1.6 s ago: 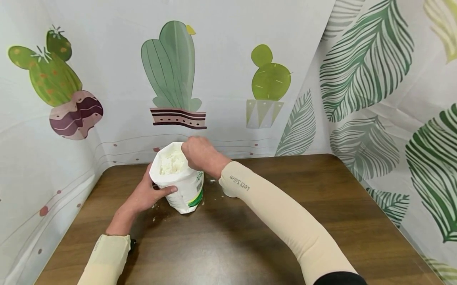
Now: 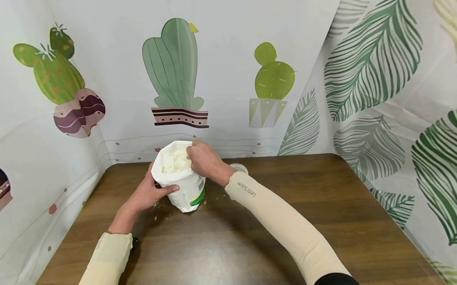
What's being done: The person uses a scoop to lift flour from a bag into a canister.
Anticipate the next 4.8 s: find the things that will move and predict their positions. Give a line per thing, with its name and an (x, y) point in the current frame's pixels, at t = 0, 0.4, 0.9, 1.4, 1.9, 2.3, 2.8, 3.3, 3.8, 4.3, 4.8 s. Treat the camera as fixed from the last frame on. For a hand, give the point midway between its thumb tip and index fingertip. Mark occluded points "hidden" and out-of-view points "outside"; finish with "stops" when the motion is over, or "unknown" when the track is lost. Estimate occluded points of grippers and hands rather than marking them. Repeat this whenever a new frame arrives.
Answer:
translucent plastic scoop: hidden (185, 157) (188, 154) (190, 152) (190, 151) (190, 150) (194, 150) (202, 150) (210, 150) (221, 155) (230, 157)
right hand: (192, 158) (195, 156) (197, 151) (200, 146) (201, 145) (203, 146) (209, 144) (218, 145) (228, 146) (239, 150) (249, 152)

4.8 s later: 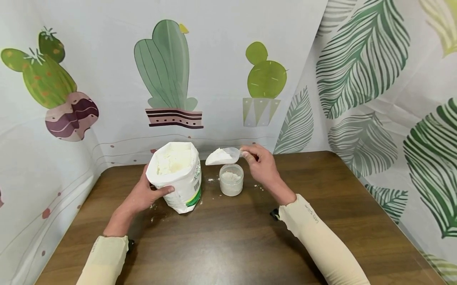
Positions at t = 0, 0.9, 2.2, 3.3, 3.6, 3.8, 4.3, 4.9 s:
translucent plastic scoop: (224, 157) (237, 159) (242, 164) (242, 166) stops
right hand: (243, 152) (255, 154) (256, 158) (253, 160) (251, 161) stops

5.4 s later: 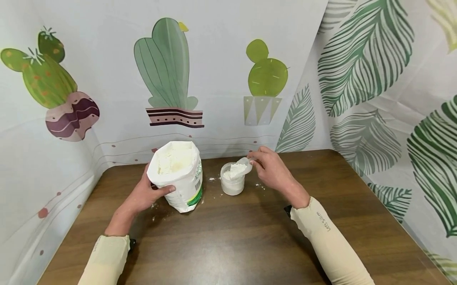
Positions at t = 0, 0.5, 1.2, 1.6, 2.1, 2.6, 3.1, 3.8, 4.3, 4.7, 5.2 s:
translucent plastic scoop: (242, 168) (243, 167) (245, 165) (246, 164) (247, 162) (249, 161) (247, 156) (242, 150) (233, 148) (223, 144) (210, 141)
right hand: (250, 161) (251, 160) (253, 158) (254, 157) (256, 156) (259, 154) (261, 150) (260, 145) (251, 143) (241, 140) (226, 135)

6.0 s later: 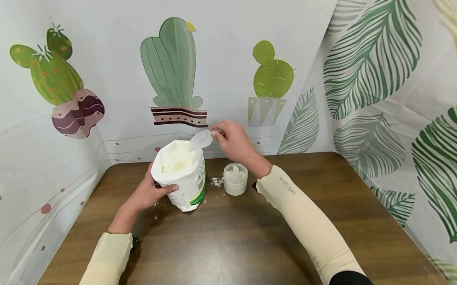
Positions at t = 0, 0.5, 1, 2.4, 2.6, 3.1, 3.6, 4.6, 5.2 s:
translucent plastic scoop: (202, 140) (198, 141) (195, 144) (188, 149) (188, 150) (187, 151) stops
right hand: (211, 132) (204, 133) (199, 137) (194, 143) (194, 144) (194, 147) (194, 150) (195, 151) (193, 148)

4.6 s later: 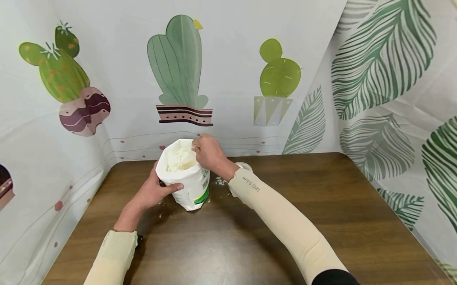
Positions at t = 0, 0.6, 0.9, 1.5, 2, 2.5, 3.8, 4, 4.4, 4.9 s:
translucent plastic scoop: (188, 154) (190, 151) (191, 150) (193, 148) (196, 147) (202, 147) (234, 149) (239, 151) (245, 154) (252, 153)
right hand: (200, 150) (198, 147) (201, 143) (204, 142) (207, 142) (217, 143) (252, 147) (257, 149) (263, 152) (270, 151)

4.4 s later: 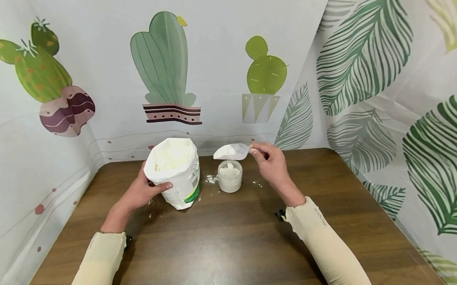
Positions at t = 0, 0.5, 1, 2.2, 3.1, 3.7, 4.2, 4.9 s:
translucent plastic scoop: (233, 152) (240, 151) (243, 154) (240, 159) stops

